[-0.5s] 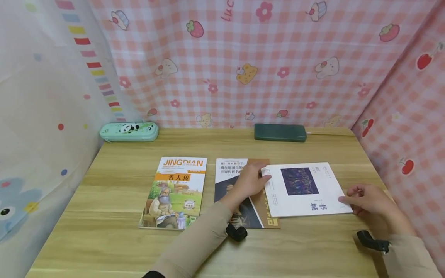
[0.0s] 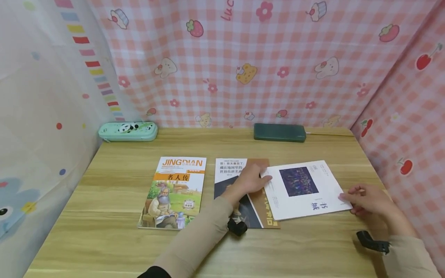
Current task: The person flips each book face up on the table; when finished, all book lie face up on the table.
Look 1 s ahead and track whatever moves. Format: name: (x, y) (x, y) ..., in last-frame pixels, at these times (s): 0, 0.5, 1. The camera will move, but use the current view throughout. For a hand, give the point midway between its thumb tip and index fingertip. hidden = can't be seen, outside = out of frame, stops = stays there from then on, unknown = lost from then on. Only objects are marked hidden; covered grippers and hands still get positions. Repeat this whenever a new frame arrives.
white book with dark square picture on cover: (305, 189) (308, 198) (313, 194)
left hand: (267, 170) (276, 189) (286, 200)
right hand: (338, 193) (332, 175) (312, 168)

